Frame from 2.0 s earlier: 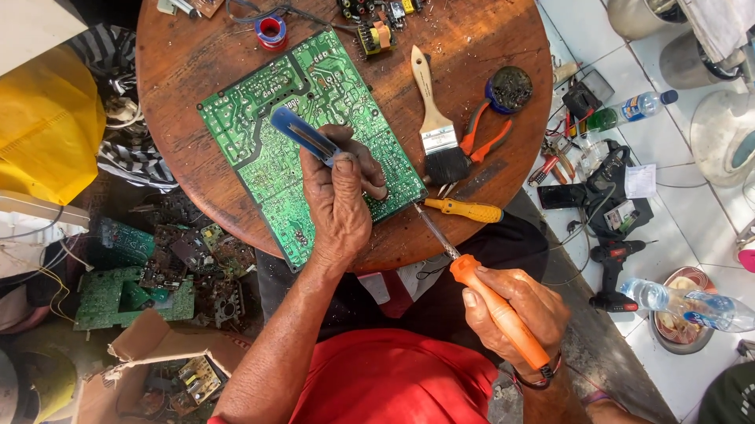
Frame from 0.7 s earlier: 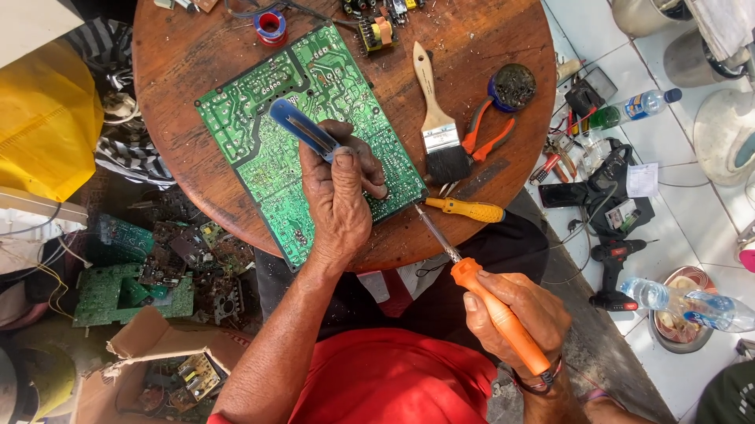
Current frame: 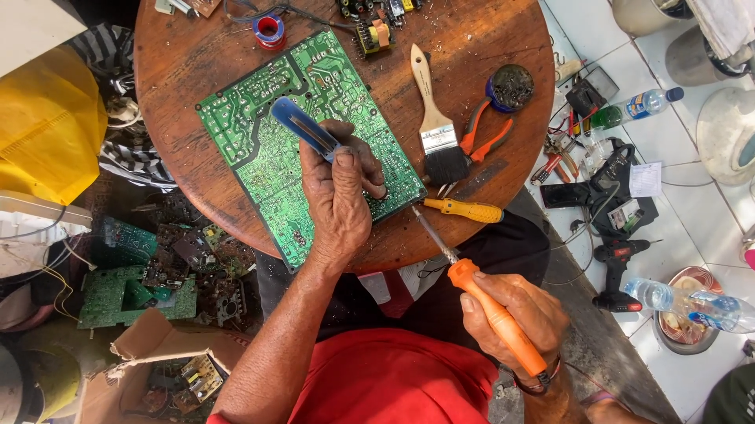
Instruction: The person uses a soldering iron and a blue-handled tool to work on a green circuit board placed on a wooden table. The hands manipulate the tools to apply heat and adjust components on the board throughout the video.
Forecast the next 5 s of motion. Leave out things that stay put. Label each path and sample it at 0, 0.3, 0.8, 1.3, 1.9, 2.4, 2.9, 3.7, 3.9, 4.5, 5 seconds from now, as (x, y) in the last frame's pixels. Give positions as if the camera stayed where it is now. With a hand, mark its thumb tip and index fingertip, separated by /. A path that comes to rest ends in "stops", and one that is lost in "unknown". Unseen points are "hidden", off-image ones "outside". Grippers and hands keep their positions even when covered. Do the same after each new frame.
blue desoldering pump: (327, 145) (329, 143) (332, 139) (332, 141) (348, 137) (366, 143) (362, 161) (343, 168) (351, 164) (373, 141) (379, 149)
left hand: (343, 154)/(347, 127) (347, 153)/(350, 127) (348, 149)/(355, 128) (352, 150)/(354, 123) (366, 148)/(368, 120) (384, 154)/(384, 123) (356, 177)/(384, 165) (343, 187)/(349, 153) (362, 178)/(363, 151) (378, 149)/(389, 127) (388, 161)/(392, 133)

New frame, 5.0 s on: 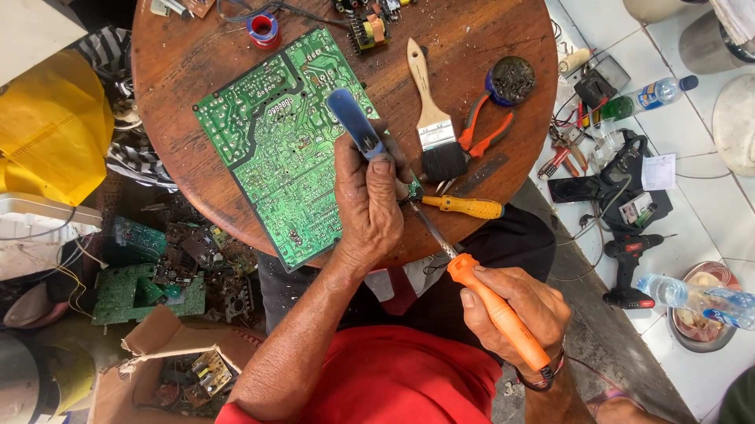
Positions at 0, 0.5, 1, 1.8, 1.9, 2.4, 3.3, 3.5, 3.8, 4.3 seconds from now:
blue desoldering pump: (370, 146) (305, 160) (321, 167) (331, 155) (334, 153) (334, 151) (337, 147) stops
left hand: (379, 158)/(384, 129) (316, 180)/(324, 138) (332, 177)/(341, 149) (345, 166)/(349, 138) (347, 164)/(353, 136) (343, 162)/(349, 132) (348, 158)/(353, 132) stops

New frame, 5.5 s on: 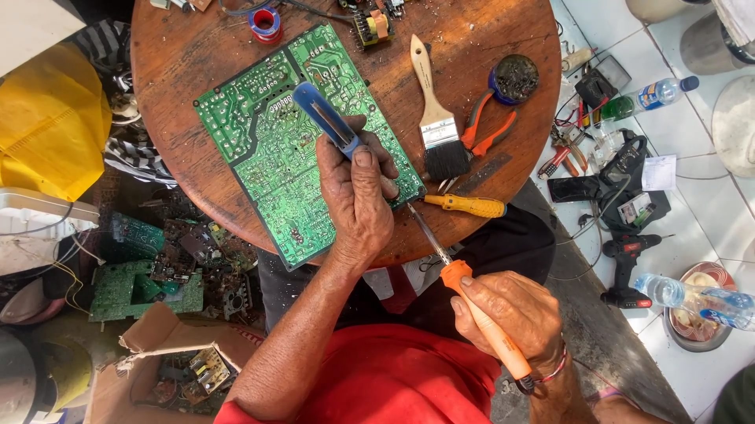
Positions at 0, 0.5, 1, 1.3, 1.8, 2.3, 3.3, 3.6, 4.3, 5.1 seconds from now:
blue desoldering pump: (346, 140) (347, 141) (349, 140) (350, 140) (349, 140) (351, 140) (355, 140) (363, 144) (348, 173) (350, 151)
left hand: (361, 152)/(364, 125) (361, 150)/(365, 125) (362, 150)/(365, 125) (363, 150)/(366, 125) (362, 151)/(365, 124) (365, 151)/(369, 125) (367, 150)/(370, 124) (376, 154)/(380, 127) (298, 160)/(376, 176) (357, 169)/(362, 138)

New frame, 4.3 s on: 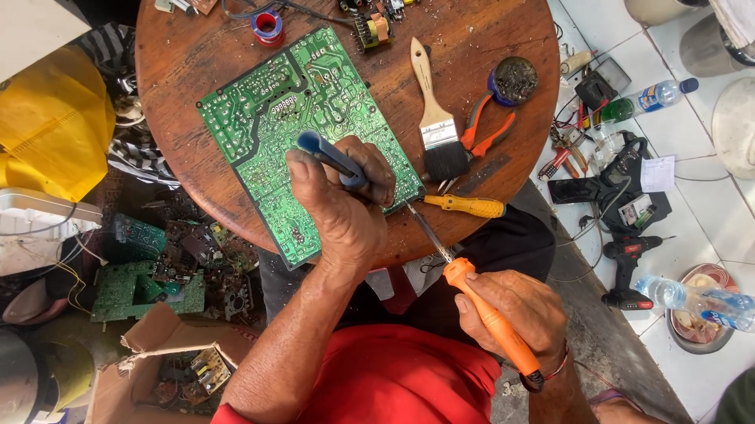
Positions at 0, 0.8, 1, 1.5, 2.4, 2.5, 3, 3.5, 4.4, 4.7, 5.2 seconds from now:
blue desoldering pump: (347, 172) (349, 151) (352, 151) (359, 141) (338, 156) (295, 184) (308, 198) (326, 181) (333, 170) (344, 152) (363, 155)
orange soldering iron: (470, 287) (470, 287) (468, 286) (470, 287) (486, 291) (487, 293) (474, 288) (473, 283) (491, 268) (500, 260) (499, 261)
left hand: (297, 159)/(374, 175) (356, 168)/(361, 138) (370, 169)/(365, 138) (367, 156)/(362, 115) (343, 177)/(354, 140) (238, 209)/(320, 181) (287, 194)/(320, 190) (302, 192)/(343, 163) (330, 174)/(342, 150) (353, 157)/(361, 132) (376, 162)/(379, 136)
right hand: (459, 292)/(468, 275) (460, 293)/(468, 277) (458, 293)/(468, 277) (458, 293)/(468, 276) (475, 299)/(486, 282) (476, 299)/(487, 284) (465, 293)/(475, 279) (464, 289)/(475, 275) (487, 275)/(492, 261) (502, 264)/(502, 249) (500, 266)/(501, 251)

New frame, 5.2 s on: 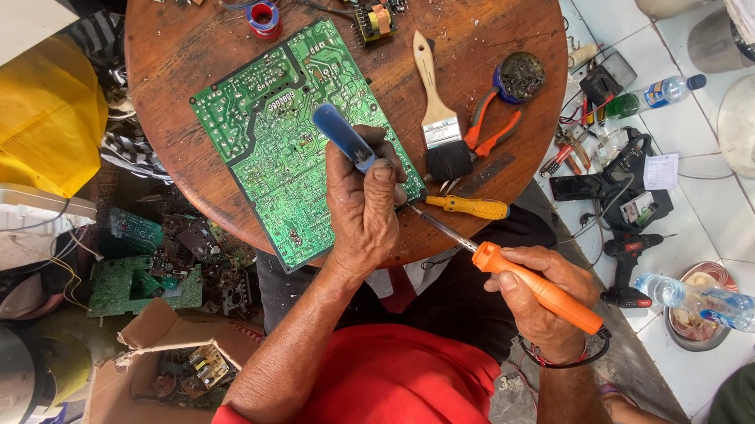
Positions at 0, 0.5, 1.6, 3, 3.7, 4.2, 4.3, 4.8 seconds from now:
blue desoldering pump: (365, 158) (319, 200) (318, 171) (326, 143) (351, 140) (335, 163) (314, 179) (299, 214)
orange soldering iron: (504, 266) (512, 287) (497, 273) (519, 215) (519, 218) (534, 234) (533, 244) (498, 286)
left hand: (378, 165)/(381, 138) (280, 193)/(344, 195) (321, 180)/(334, 162) (327, 146)/(335, 119) (360, 152)/(358, 118) (337, 179)/(350, 146) (294, 200)/(330, 161) (249, 213)/(320, 211)
right hand: (505, 272)/(505, 256) (511, 293)/(516, 275) (497, 278)/(500, 263) (528, 213)/(517, 201) (528, 217)/(516, 203) (548, 238)/(537, 220) (544, 251)/(537, 231) (497, 294)/(504, 277)

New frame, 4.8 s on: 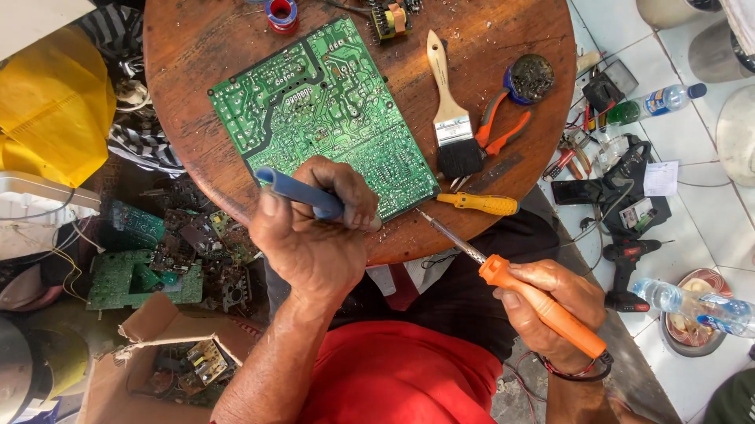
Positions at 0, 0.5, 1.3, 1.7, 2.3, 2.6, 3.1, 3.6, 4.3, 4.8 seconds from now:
blue desoldering pump: (323, 201) (342, 181) (335, 162) (338, 154) (356, 150) (357, 151) (359, 150) (361, 151) (363, 150) (371, 151)
orange soldering iron: (508, 281) (500, 281) (495, 281) (494, 282) (492, 280) (490, 283) (491, 282) (490, 282) (493, 281) (506, 284)
left hand: (278, 198)/(343, 200) (322, 188)/(343, 156) (335, 168)/(345, 145) (344, 164)/(347, 131) (370, 161)/(364, 124) (371, 160)/(364, 123) (373, 159)/(367, 123) (374, 159)/(367, 123) (376, 159)/(369, 122) (385, 162)/(387, 130)
right hand: (507, 289)/(514, 273) (493, 289)/(505, 274) (488, 286)/(497, 273) (487, 287)/(494, 273) (485, 288)/(492, 272) (481, 288)/(493, 272) (482, 289)/(489, 275) (482, 286)/(484, 276) (483, 287)/(489, 269) (497, 292)/(504, 273)

